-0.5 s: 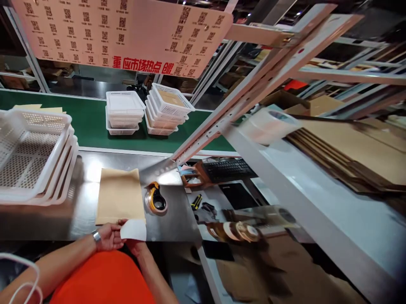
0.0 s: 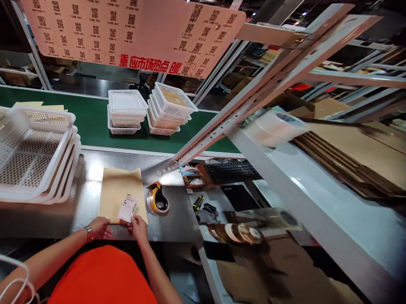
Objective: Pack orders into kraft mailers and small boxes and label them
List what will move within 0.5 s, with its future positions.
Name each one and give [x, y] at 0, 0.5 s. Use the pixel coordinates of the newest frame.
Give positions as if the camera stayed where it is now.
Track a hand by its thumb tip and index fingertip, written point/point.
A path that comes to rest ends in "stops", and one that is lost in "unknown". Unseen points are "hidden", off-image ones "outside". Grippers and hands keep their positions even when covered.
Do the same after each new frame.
left hand: [115, 218]/[110, 225] [112, 218]/[115, 218]

